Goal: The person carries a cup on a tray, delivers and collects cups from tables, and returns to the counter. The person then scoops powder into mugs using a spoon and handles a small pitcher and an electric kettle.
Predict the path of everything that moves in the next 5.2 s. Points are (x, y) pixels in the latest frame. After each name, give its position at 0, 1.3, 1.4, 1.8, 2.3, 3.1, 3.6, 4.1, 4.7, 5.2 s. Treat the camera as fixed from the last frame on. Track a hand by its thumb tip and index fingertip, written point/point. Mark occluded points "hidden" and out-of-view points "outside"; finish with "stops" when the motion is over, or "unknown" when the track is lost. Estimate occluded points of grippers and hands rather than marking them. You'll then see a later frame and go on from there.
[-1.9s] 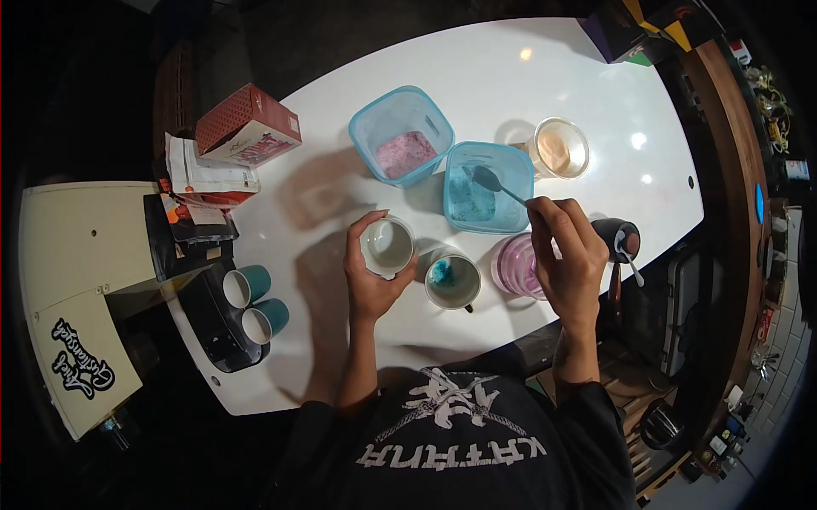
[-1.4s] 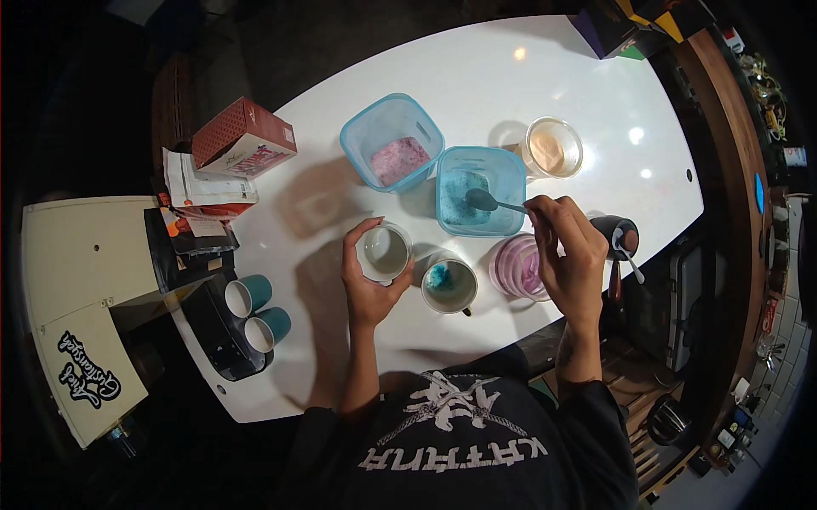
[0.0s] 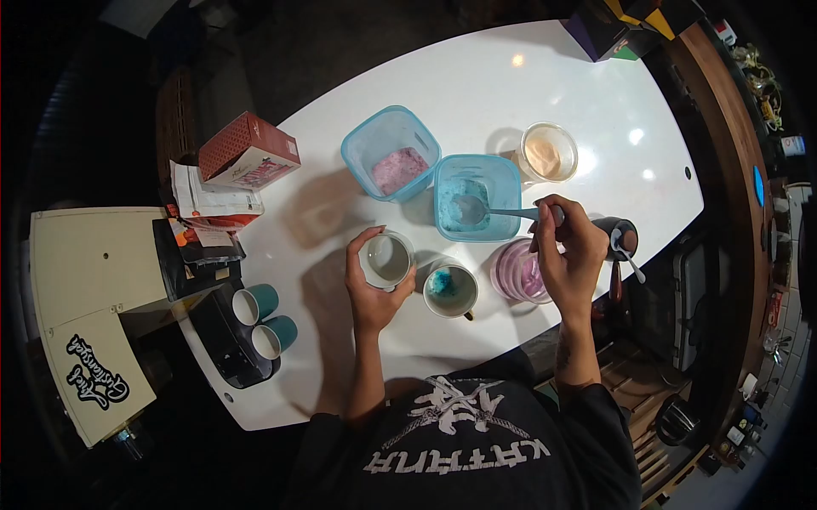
long dark metal spoon: (506, 212) (515, 212) (520, 211) (490, 233) (446, 263) (541, 223) (495, 220) stops
white mug with gold handle: (386, 260) (383, 260) (383, 260) (384, 262) (388, 269) (387, 269) (391, 293) (350, 306) stops
shiny silver spoon: (629, 258) (629, 258) (629, 258) (629, 258) (629, 258) (629, 258) (629, 258) (629, 258) (626, 255) (621, 291)
left hand: (412, 270)/(377, 230) (412, 269)/(372, 230) (412, 268)/(370, 231) (411, 271)/(374, 236) (412, 286)/(377, 246) (414, 285)/(381, 248) (418, 307)/(389, 272) (378, 323)/(339, 281) (427, 360)/(395, 317) (468, 304)/(452, 262)
right hand: (540, 212)/(541, 204) (576, 212)/(565, 211) (588, 214)/(575, 211) unknown

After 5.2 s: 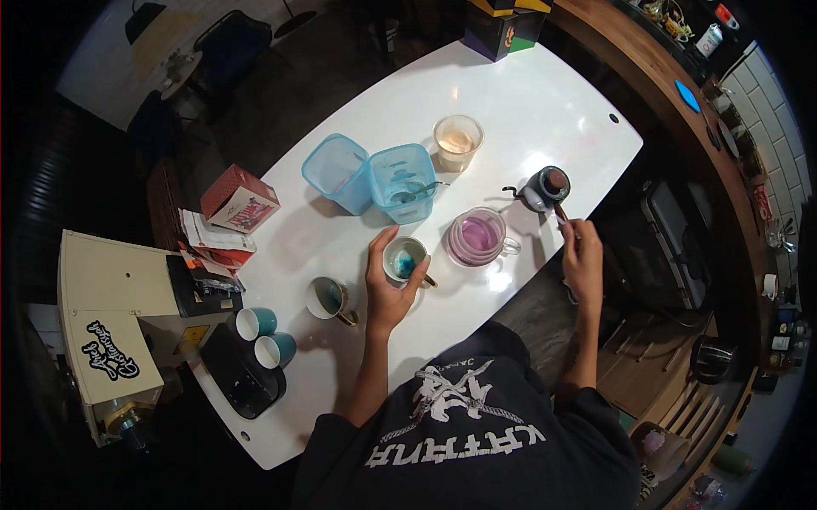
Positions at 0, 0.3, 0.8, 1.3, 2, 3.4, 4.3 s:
shiny silver spoon: (562, 219) (497, 230) stops
round pitcher lid with wooden knob: (555, 181) (555, 181) (555, 181) (555, 181) (555, 181) (558, 188) (572, 195)
right hand: (567, 227)/(567, 228) (518, 240)/(520, 226) (508, 243)/(515, 220) (551, 223)/(557, 179) (564, 213)/(569, 164) (557, 195)/(569, 182) (576, 201)/(587, 195)

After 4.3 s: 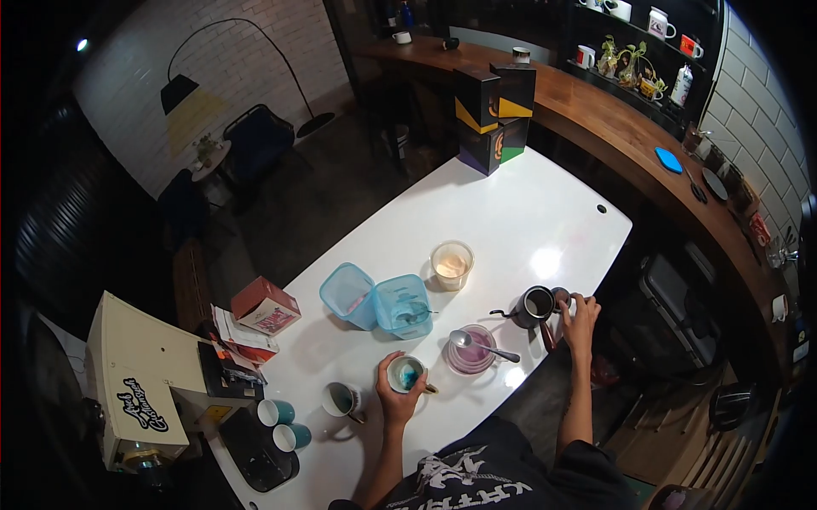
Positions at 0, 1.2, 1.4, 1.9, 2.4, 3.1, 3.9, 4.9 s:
small black gooseneck pitcher: (534, 306) (588, 360) (580, 415) (612, 487) (692, 435) (741, 376) (752, 345) (746, 359)
left hand: (425, 376)/(398, 355) (484, 434)/(493, 417) (517, 453)/(528, 440) (591, 497)/(590, 501) (671, 450)/(664, 455) (725, 389)/(718, 397) (736, 359)/(731, 366) (733, 368)/(729, 376)
right hand: (563, 304)/(573, 295) (570, 400)/(562, 399) (557, 447)/(549, 446) (579, 503)/(572, 499) (646, 473)/(640, 475) (734, 433)/(763, 383) (769, 376)/(774, 341) (723, 419)/(719, 424)

